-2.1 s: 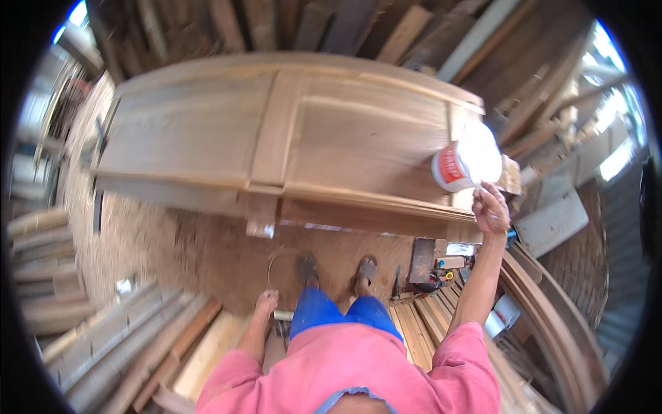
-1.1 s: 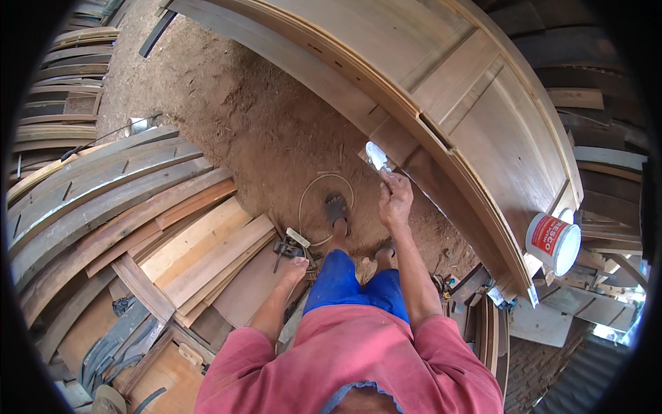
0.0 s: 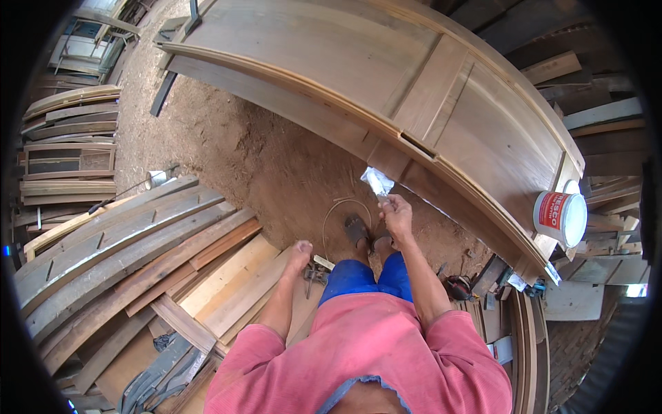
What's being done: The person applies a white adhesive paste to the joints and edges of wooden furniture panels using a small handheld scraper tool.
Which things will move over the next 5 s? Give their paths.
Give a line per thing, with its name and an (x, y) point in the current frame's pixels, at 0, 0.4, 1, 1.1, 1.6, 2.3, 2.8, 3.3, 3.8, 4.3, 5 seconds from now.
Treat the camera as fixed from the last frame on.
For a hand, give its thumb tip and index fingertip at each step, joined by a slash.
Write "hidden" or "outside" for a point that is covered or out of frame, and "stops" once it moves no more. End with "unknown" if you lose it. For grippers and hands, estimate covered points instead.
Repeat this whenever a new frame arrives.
small wooden glue scraper: (379, 189) (388, 199) (368, 199) (382, 202) (361, 185) (384, 198) (358, 180) (378, 202) (385, 206) (387, 197) (363, 182)
left hand: (311, 245)/(309, 244) (318, 152)/(304, 123) (336, 112)/(350, 96) (336, 111)/(350, 95) (337, 106)/(352, 90) (337, 103)/(352, 86) (342, 107)/(357, 87) stops
right hand: (387, 203)/(385, 198) (398, 210)/(397, 206) (369, 213)/(373, 207) (373, 215)/(379, 210) (357, 201)/(366, 195) (373, 208)/(383, 205) (347, 192)/(357, 189) (366, 209)/(376, 209) (375, 214)/(385, 212) (377, 208)/(387, 205) (352, 192)/(362, 190)

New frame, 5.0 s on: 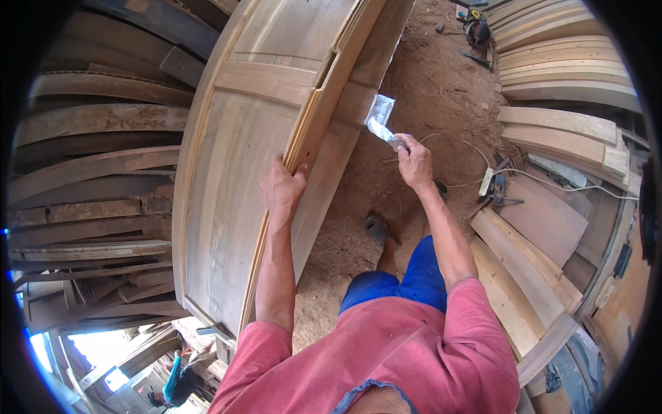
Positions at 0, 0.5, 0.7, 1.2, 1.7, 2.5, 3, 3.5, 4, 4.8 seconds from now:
small wooden glue scraper: (387, 136) (403, 106) (401, 105) (397, 108) (393, 145) (394, 115) (375, 121) (376, 131) (370, 124) (378, 116)
right hand: (401, 147)/(396, 136) (417, 115)/(411, 106) (415, 113)/(408, 106) (415, 113)/(406, 106) (412, 146)/(402, 140) (408, 126)/(402, 115) (376, 131)/(376, 115) (376, 140)/(375, 124) (374, 136)/(380, 129) (381, 131)/(382, 121)

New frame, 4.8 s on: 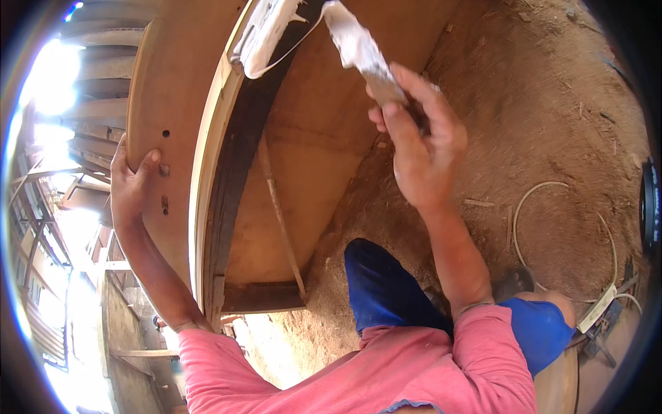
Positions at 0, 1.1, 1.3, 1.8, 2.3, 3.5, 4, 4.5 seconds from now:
small wooden glue scraper: (369, 60) (323, 101) (333, 75) (302, 78) (333, 63) (338, 43) (302, 109) (360, 32)
right hand: (387, 106)/(381, 75) (354, 128)/(342, 102) (368, 106)/(360, 83) (333, 117)/(326, 96) (354, 108)/(352, 80) (358, 77)/(361, 60) (326, 139)/(326, 125) (383, 59)/(375, 45)

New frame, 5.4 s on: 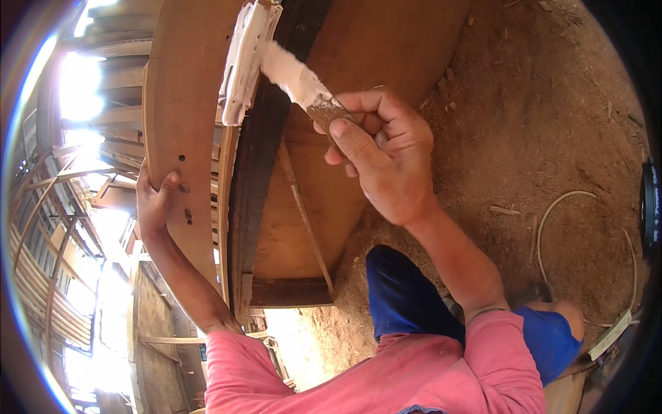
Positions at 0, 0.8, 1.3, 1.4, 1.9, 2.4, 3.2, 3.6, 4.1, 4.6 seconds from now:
small wooden glue scraper: (310, 93) (312, 72) (305, 60) (298, 83) (363, 23) (353, 21) (313, 61) (312, 117) (296, 118) (268, 181)
right hand: (332, 121)/(330, 104) (317, 106)/(322, 86) (330, 107)/(326, 94) (318, 126)/(316, 111) (368, 75)/(368, 51) (374, 59)/(369, 44) (360, 90)/(347, 69) (355, 128)/(341, 116) (316, 150)/(315, 131) (282, 225)/(286, 201)

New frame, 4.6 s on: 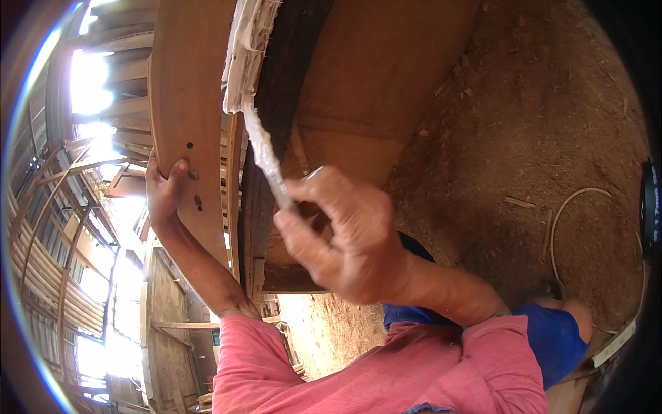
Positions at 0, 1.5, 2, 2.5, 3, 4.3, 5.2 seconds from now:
small wooden glue scraper: (271, 169) (331, 48) outside outside (357, 3) (329, 52) outside
left hand: (185, 159)/(173, 141) (186, 161)/(176, 143) (187, 163)/(177, 142) (186, 166)/(177, 144) (187, 164)/(179, 144) (191, 162)/(181, 141) (201, 150)/(185, 135)
right hand: (286, 214)/(290, 190) (367, 71)/(361, 58) (390, 18)/(384, 4) outside (403, 27)/(387, 15) (379, 83)/(370, 64) outside

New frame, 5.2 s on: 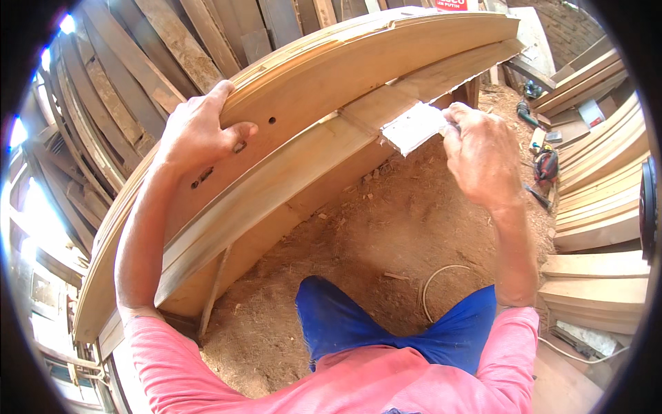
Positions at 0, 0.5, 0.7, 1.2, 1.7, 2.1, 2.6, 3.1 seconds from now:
small wooden glue scraper: (447, 126) (397, 171) (436, 162) (417, 173) (391, 164) (363, 184) (345, 201) (396, 154)
left hand: (241, 128)/(230, 100) (252, 124)/(233, 86) (260, 123)/(239, 84) (255, 120)/(235, 92) stops
right hand: (451, 126)/(450, 120) (420, 172)/(417, 158) (449, 184)/(442, 167) (429, 195)/(431, 175) (387, 191)/(390, 185) (362, 210)/(368, 201) (351, 211)/(356, 203) (385, 181)/(391, 174)

